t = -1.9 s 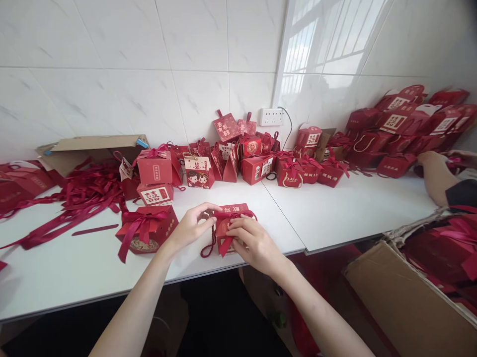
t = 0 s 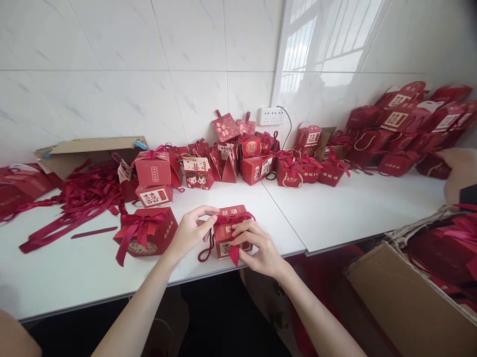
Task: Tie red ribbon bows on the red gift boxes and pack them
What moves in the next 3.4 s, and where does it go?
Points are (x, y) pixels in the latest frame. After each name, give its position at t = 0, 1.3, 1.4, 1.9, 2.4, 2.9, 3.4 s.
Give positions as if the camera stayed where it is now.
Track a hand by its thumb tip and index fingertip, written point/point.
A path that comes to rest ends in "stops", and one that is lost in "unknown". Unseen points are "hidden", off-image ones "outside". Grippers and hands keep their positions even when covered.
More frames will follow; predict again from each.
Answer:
red gift box with double-happiness label, bow and cord handle: (233, 231) (233, 233) (233, 233) (243, 222) (257, 226) (259, 227) (294, 213)
left hand: (217, 216)/(218, 214) (214, 216)/(210, 231) (213, 215)/(209, 229) (231, 232)/(228, 240) (258, 255)/(263, 260) (253, 260)/(263, 256) (232, 213)/(234, 213)
right hand: (238, 248)/(231, 248) (252, 210)/(256, 221) (250, 217)/(251, 208) (245, 239)/(265, 202) (259, 242)/(296, 210) (259, 244)/(298, 214) (300, 228)/(320, 204)

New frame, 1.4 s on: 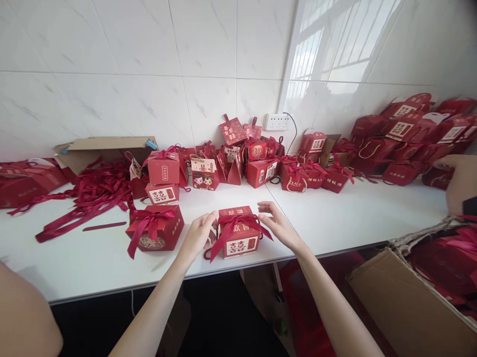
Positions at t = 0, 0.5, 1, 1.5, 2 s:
red gift box with double-happiness label, bow and cord handle: (238, 232) (250, 221) (265, 224) (266, 225) (299, 215)
left hand: (220, 213)/(216, 227) (239, 230)/(236, 237) (266, 251)/(272, 255) (261, 255)/(272, 250) (238, 213)/(239, 213)
right hand: (256, 218)/(256, 209) (250, 237)/(272, 203) (265, 240)/(303, 211) (265, 243)/(304, 214) (305, 230)/(325, 207)

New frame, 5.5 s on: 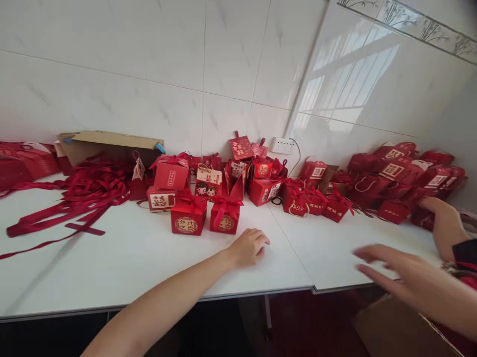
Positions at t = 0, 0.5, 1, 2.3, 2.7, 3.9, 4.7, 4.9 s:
small red gift box with round gold emblem and ribbon: (225, 215) (225, 215) (231, 210) (226, 208) (231, 209) (234, 211) stops
left hand: (259, 249)/(272, 250) (236, 232)/(240, 234) (233, 208)/(222, 194) (229, 205)/(213, 196) unknown
right hand: (349, 250)/(349, 244) (230, 218)/(235, 193) (241, 224)/(240, 191) (221, 224)/(220, 236) (239, 209)/(245, 215) (248, 203)/(254, 214) (245, 218)/(250, 233) (247, 227)/(247, 240)

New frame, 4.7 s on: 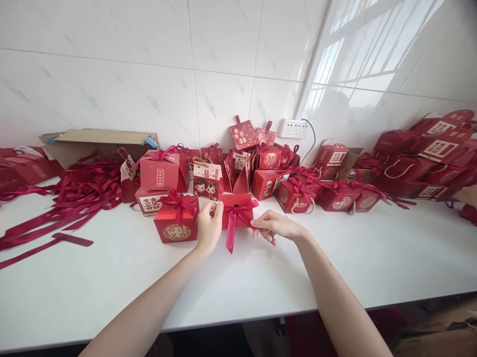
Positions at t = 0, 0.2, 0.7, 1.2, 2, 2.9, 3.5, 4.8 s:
small red gift box with round gold emblem and ribbon: (237, 211) (239, 213) (240, 213) (239, 213) (247, 216) (255, 278) (259, 289) (252, 296)
left hand: (220, 203)/(217, 215) (222, 204)/(218, 216) (224, 203)/(220, 216) (224, 202)/(219, 215) (256, 210)/(260, 211) (251, 129)/(247, 127) (256, 258)/(253, 260) (248, 266)/(243, 276)
right hand: (249, 224)/(255, 241) (251, 235)/(252, 249) (251, 252)/(244, 257) (253, 226)/(260, 240) unknown

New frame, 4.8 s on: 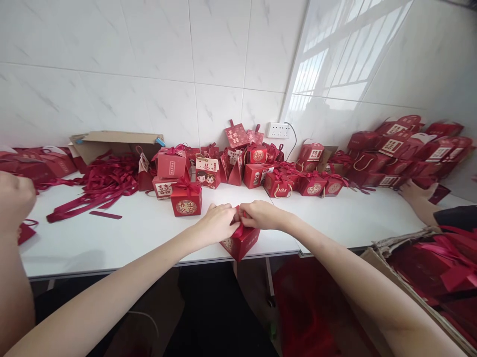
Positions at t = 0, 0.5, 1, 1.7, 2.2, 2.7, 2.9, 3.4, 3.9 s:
small red gift box with round gold emblem and ribbon: (240, 238) (243, 232) (241, 232) (234, 231) (232, 233) (228, 234) (229, 237) (231, 236) (231, 233)
left hand: (238, 220)/(234, 227) (235, 215)/(238, 219) (237, 214)/(235, 217) (230, 212)/(228, 216) (229, 215)/(227, 217) (225, 216)/(225, 217) (229, 218)/(230, 217) (229, 211)/(230, 211) (211, 185)/(215, 192)
right hand: (245, 220)/(244, 221) (248, 215)/(247, 219) (245, 216)/(245, 216) (237, 214)/(238, 217) (235, 214)/(237, 218) (232, 219)/(235, 220) (232, 213)/(237, 217) (240, 217)/(241, 216) (243, 224)/(244, 225)

